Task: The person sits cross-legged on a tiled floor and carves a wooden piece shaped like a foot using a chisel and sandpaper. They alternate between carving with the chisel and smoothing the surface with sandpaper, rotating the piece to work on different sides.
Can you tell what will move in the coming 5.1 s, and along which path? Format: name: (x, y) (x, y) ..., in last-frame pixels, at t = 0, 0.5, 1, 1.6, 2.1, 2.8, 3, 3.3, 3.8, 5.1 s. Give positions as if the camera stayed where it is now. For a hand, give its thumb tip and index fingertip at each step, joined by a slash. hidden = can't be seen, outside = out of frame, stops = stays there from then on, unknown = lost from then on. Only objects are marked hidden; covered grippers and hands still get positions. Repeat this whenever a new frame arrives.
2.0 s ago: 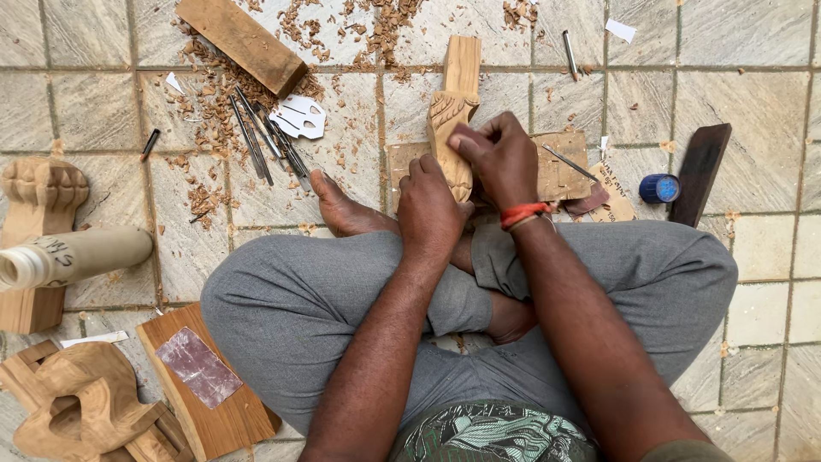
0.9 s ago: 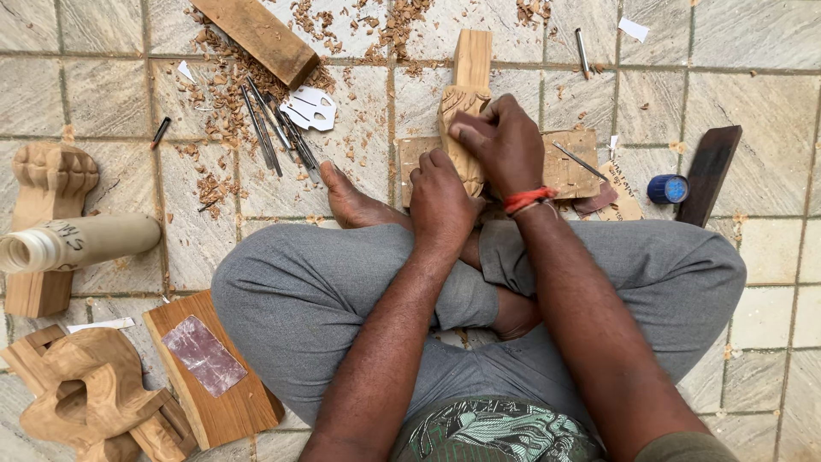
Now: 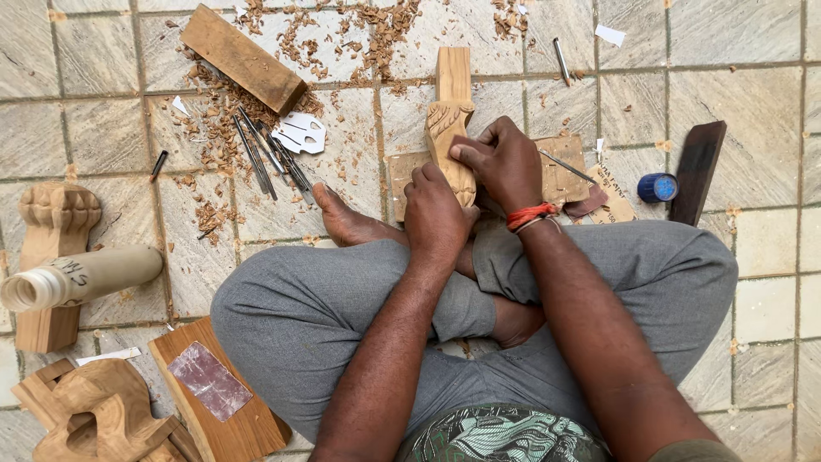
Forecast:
carved wooden paw-foot leg: (449, 131) (456, 132) (466, 124) (469, 152) (459, 181) (474, 192) stops
small folded maroon sandpaper: (466, 145) (464, 118) (473, 145) (543, 129) (517, 153) (467, 188) (474, 191) (472, 170) (483, 169) (476, 151)
left hand: (474, 209)/(434, 174) (475, 209)/(437, 173) (475, 206)/(438, 170) (460, 167)/(424, 162) (457, 171)/(421, 169) (452, 196)/(450, 191) (454, 203)/(450, 193) (458, 188)/(458, 182) (459, 202)/(460, 197) (454, 170)/(459, 164)
right hand: (451, 147)/(483, 144) (458, 130)/(488, 135) (457, 140)/(488, 143) (543, 146)/(540, 134) (523, 171)/(524, 154) (480, 208)/(474, 193) (481, 198)/(478, 191) (487, 192)/(478, 189) (487, 192)/(480, 186) (483, 165)/(478, 163)

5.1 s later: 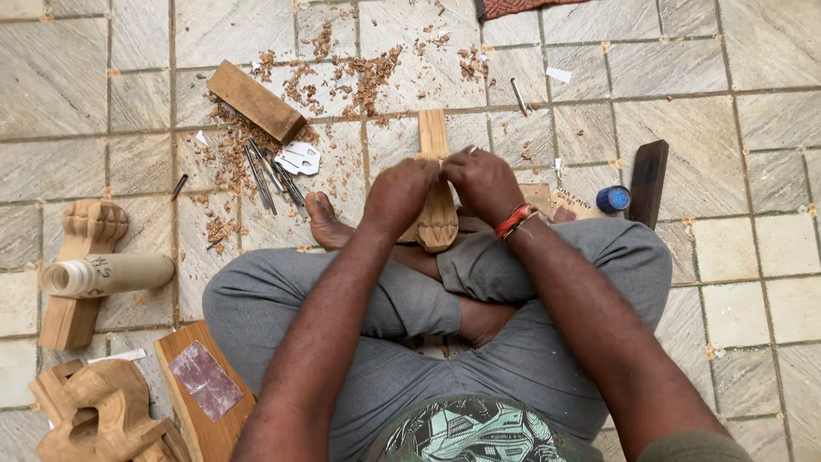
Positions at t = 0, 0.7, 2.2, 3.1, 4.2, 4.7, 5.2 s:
carved wooden paw-foot leg: (436, 186) (436, 186) (436, 186) (435, 178) (396, 165) (410, 153) (427, 169)
small folded maroon sandpaper: (443, 164) (450, 189) (446, 205) (517, 144) (427, 179) (455, 183) (469, 184)
left hand: (426, 181)/(430, 176) (441, 203)/(436, 197) (438, 211)/(435, 208) (453, 230)/(409, 185) (379, 177)/(386, 133) (422, 156)/(391, 171) (438, 183)/(415, 169)
right hand: (450, 175)/(445, 173) (461, 201)/(459, 200) (462, 213)/(459, 211) (519, 153)/(519, 139) (437, 188)/(433, 168) (451, 190)/(454, 169) (474, 196)/(473, 184)

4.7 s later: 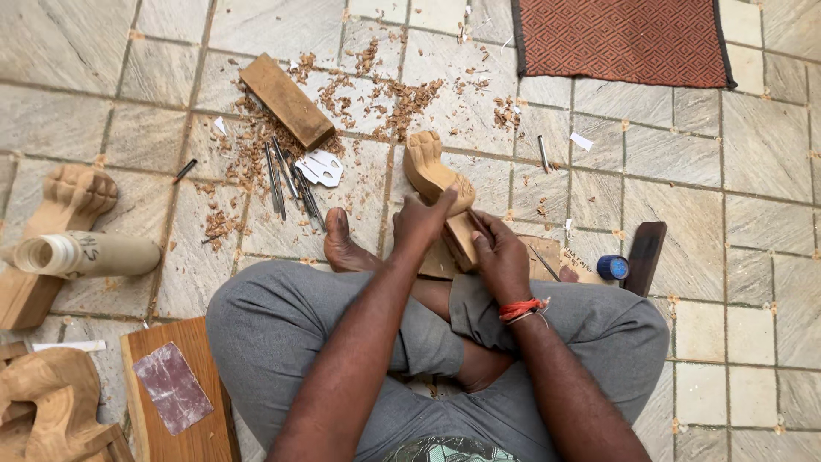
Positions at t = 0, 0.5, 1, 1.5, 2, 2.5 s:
carved wooden paw-foot leg: (445, 193) (453, 208) (478, 202) (464, 177) (460, 185) (460, 196)
small folded maroon sandpaper: (480, 227) (492, 229) (444, 216) (448, 180) (447, 180) (447, 174)
left hand: (451, 193)/(412, 198) (460, 221)/(435, 200) (445, 212)/(443, 212) (454, 182)/(438, 186) (454, 182)/(434, 183) (454, 180)/(434, 178)
right hand: (475, 233)/(480, 213) (496, 243)/(494, 229) (445, 267)/(454, 234) (469, 194)/(475, 184) (467, 194)/(470, 184) (464, 194)/(465, 184)

